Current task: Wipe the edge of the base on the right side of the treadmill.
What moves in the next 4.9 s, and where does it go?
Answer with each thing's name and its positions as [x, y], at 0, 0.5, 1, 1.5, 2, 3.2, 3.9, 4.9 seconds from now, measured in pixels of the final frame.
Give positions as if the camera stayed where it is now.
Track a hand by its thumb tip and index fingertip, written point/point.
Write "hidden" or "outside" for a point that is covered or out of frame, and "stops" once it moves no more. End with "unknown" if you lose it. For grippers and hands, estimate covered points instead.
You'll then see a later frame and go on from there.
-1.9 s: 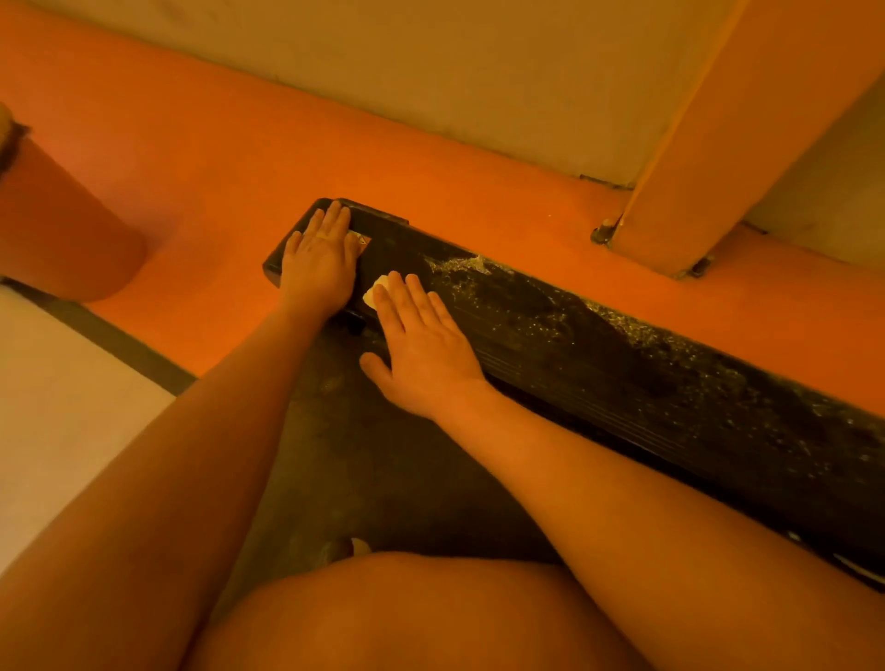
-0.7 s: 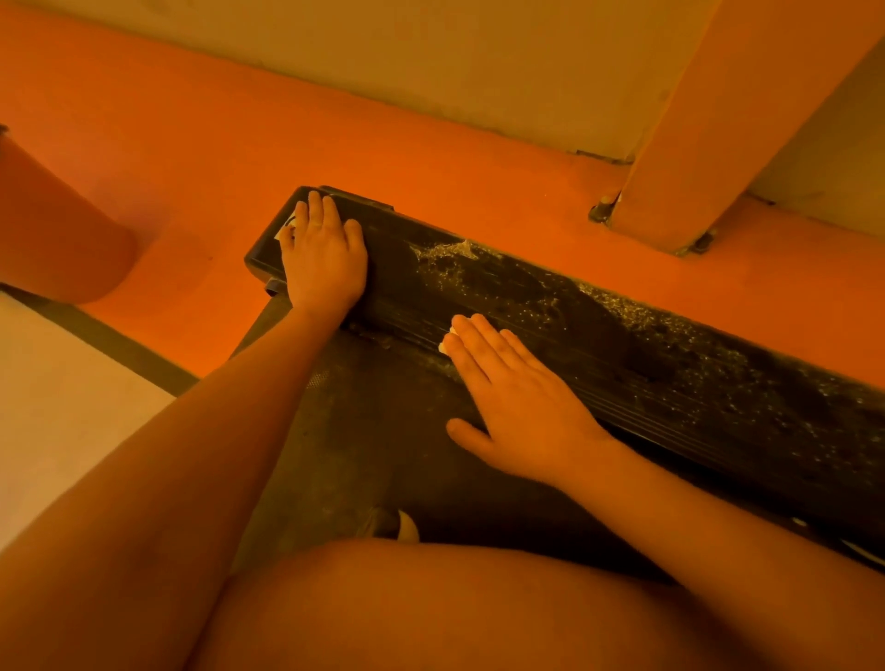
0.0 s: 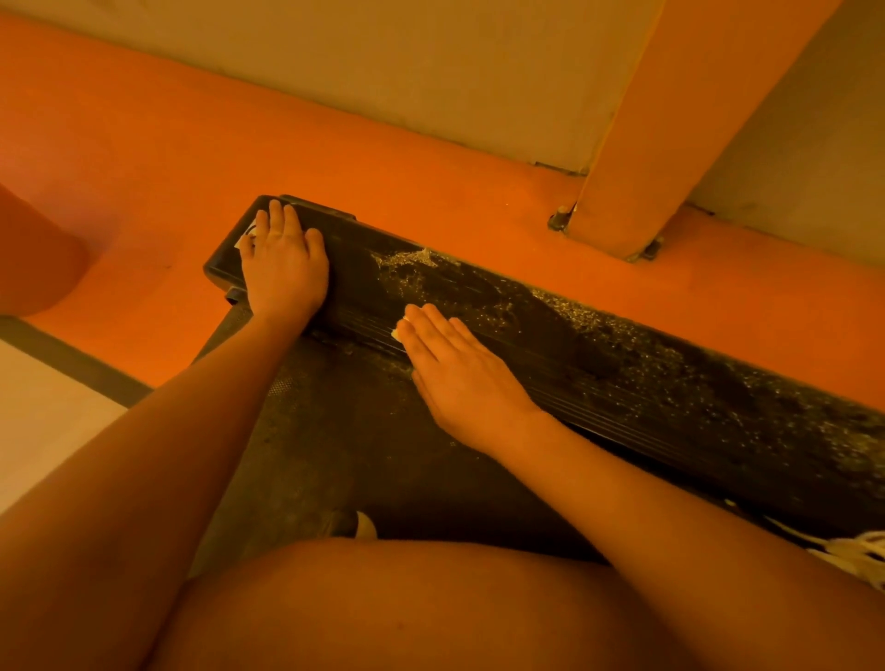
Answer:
folded white wipe: [401, 332] [420, 336] [441, 357] [512, 384] [358, 307] [438, 260] [522, 291] [356, 234]
right hand: [423, 363]/[406, 308] [452, 365]/[423, 311] [479, 386]/[444, 332] [550, 412]/[513, 362] [407, 321]/[354, 275] [458, 269]/[431, 249] [544, 304]/[513, 275] [382, 244]/[352, 216]

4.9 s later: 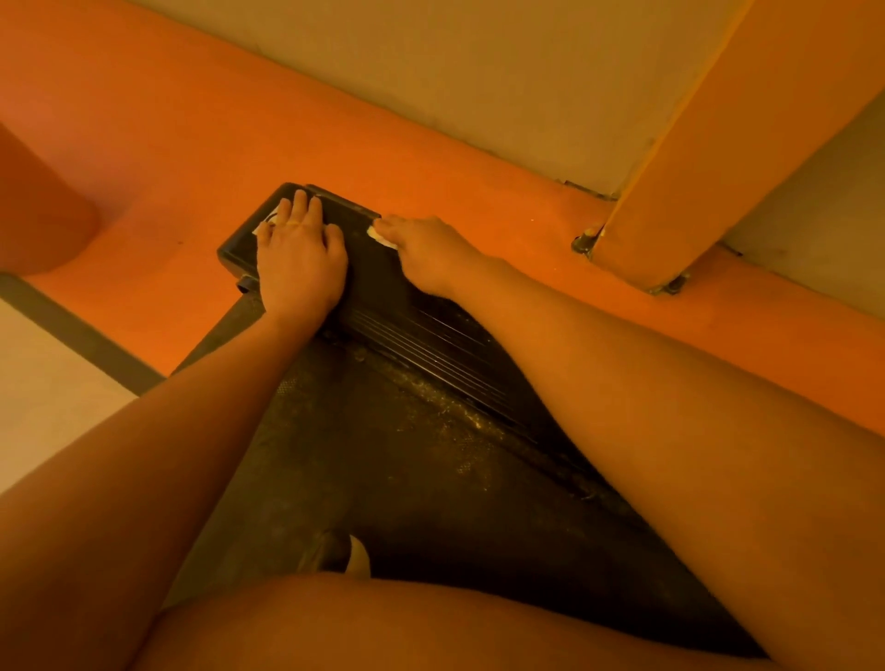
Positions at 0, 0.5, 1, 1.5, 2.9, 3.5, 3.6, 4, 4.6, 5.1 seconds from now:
folded white wipe: [383, 235] [373, 255] [387, 259] [388, 265] [420, 277] [418, 288] [423, 281] [426, 307] [453, 280] [464, 280]
left hand: [329, 224]/[311, 205] [322, 216]/[312, 197] [392, 269]/[400, 246] [384, 277]/[406, 249] [413, 296]/[435, 272] [421, 307]/[431, 278] [425, 301]/[434, 274] [425, 328]/[435, 298] [450, 298]/[463, 272] [462, 299]/[476, 274]
right hand: [408, 248]/[380, 215] [420, 327]/[423, 260] [538, 451]/[566, 361] [536, 448]/[566, 355] [537, 443]/[568, 349] stops

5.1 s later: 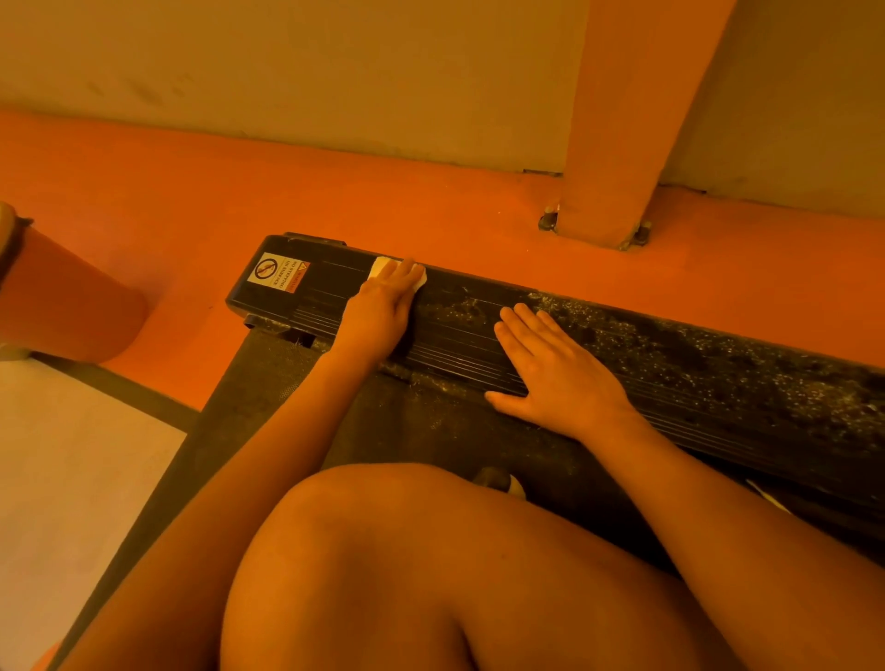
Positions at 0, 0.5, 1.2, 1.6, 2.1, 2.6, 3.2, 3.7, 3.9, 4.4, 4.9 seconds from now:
folded white wipe: [397, 274] [403, 278] [408, 305] [413, 306] [430, 288] [443, 281] [436, 304] [442, 318] [457, 291] [460, 295] [489, 301]
left hand: [410, 291]/[421, 269] [415, 298]/[428, 273] [419, 327]/[433, 297] [424, 329]/[438, 298] [440, 309]/[455, 283] [449, 304]/[467, 279] [445, 329]/[464, 304] [450, 348]/[470, 317] [466, 316]/[484, 289] [471, 323]/[489, 293] [517, 353]/[514, 297]
right hand: [482, 389]/[495, 310] [484, 388]/[496, 311] [484, 389]/[494, 311] [485, 389]/[495, 311] [484, 390]/[494, 312] [484, 389]/[495, 312] [483, 390]/[496, 312] [484, 390]/[497, 312] [484, 390]/[496, 313] [618, 391]/[645, 324] [664, 396]/[687, 338]

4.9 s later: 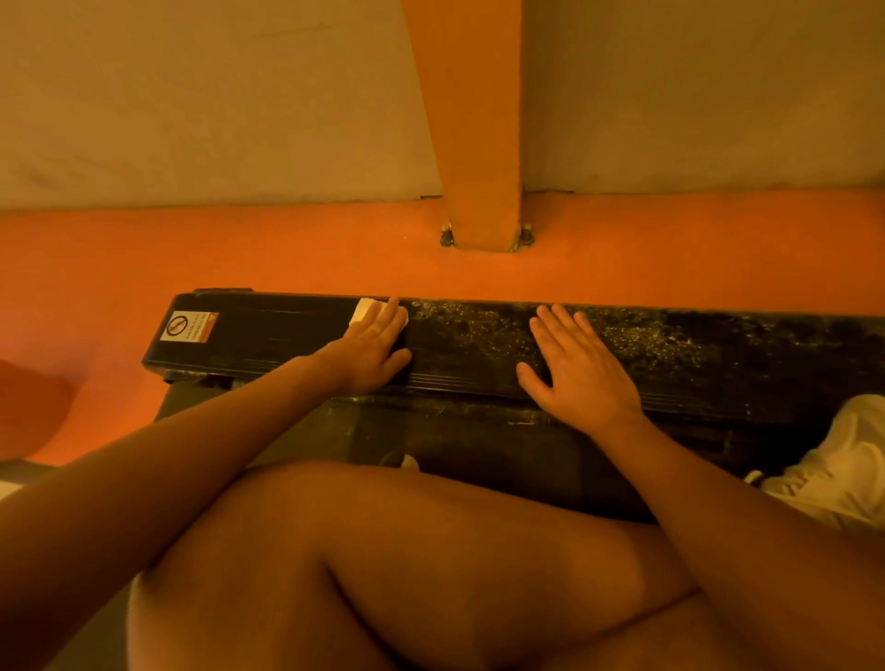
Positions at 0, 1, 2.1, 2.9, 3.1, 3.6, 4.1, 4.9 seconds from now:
folded white wipe: [378, 314] [397, 305] [406, 328] [415, 326] [420, 306] [431, 359] [488, 360] [614, 387]
left hand: [408, 353]/[401, 307] [428, 343]/[418, 299] [435, 373]/[430, 325] [438, 374]/[437, 321] [445, 353]/[442, 305] [434, 421]/[453, 365] [499, 430]/[516, 367] [640, 455]/[646, 390]
right hand: [520, 362]/[537, 313] [520, 360]/[536, 312] [521, 360]/[537, 314] [522, 360]/[537, 315] [522, 360]/[537, 315] [520, 360]/[537, 312] [624, 340]/[618, 302] [644, 337]/[634, 301]

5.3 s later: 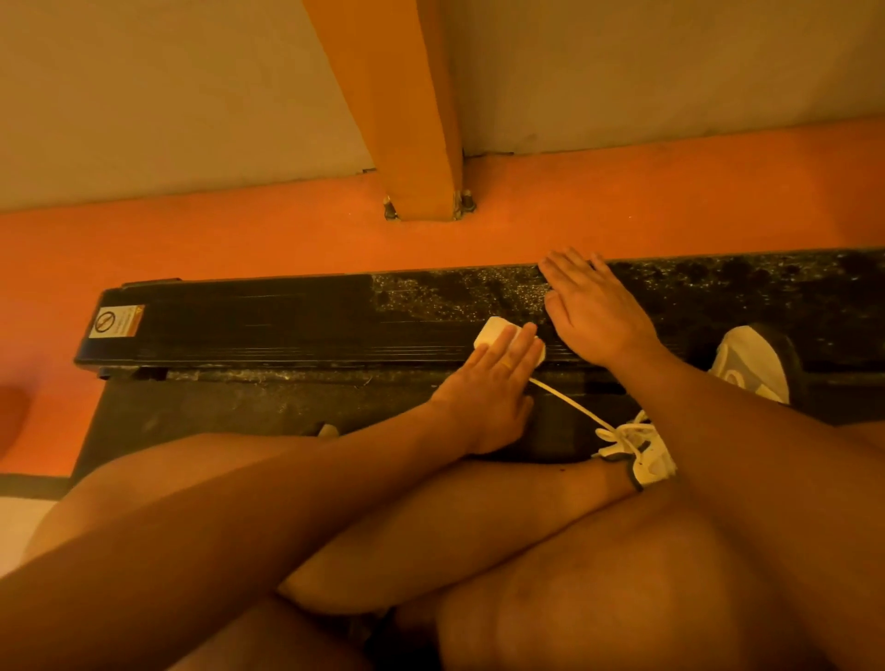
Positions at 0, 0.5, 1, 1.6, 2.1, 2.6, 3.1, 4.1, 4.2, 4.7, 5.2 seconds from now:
folded white wipe: [507, 339] [336, 308] [373, 274] [397, 271] [476, 265] [492, 265] [340, 294] [358, 314] [365, 297] [367, 293] [370, 310]
left hand: [529, 396]/[534, 336] [374, 343]/[359, 293] [403, 296]/[394, 261] [430, 285]/[419, 256] [507, 286]/[499, 254] [519, 290]/[517, 257] [370, 326]/[363, 286] [389, 354]/[381, 308] [397, 335]/[388, 291] [405, 320]/[390, 282] [412, 345]/[392, 302]

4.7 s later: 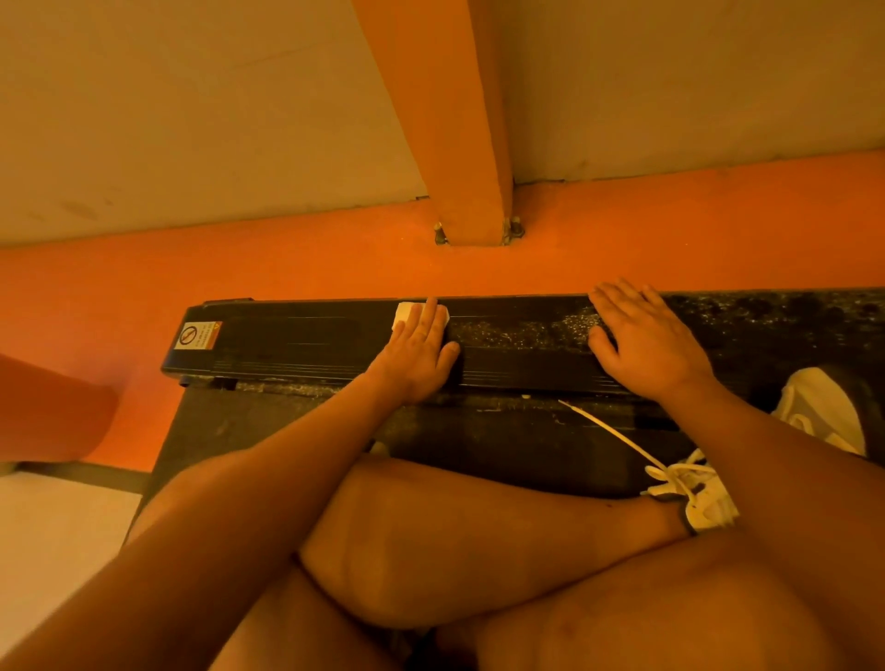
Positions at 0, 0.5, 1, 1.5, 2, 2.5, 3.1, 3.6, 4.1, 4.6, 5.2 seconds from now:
folded white wipe: [419, 318] [421, 334] [422, 345] [438, 317] [452, 312] [447, 316] [457, 339] [464, 317] [469, 303] [485, 335] [491, 314]
left hand: [454, 345]/[441, 307] [460, 369]/[442, 326] [454, 379]/[445, 336] [469, 357]/[460, 313] [472, 363]/[471, 314] [481, 360]/[470, 314] [494, 382]/[480, 332] [501, 359]/[487, 313] [506, 338]/[492, 296] [516, 380]/[508, 332] [525, 353]/[513, 309]

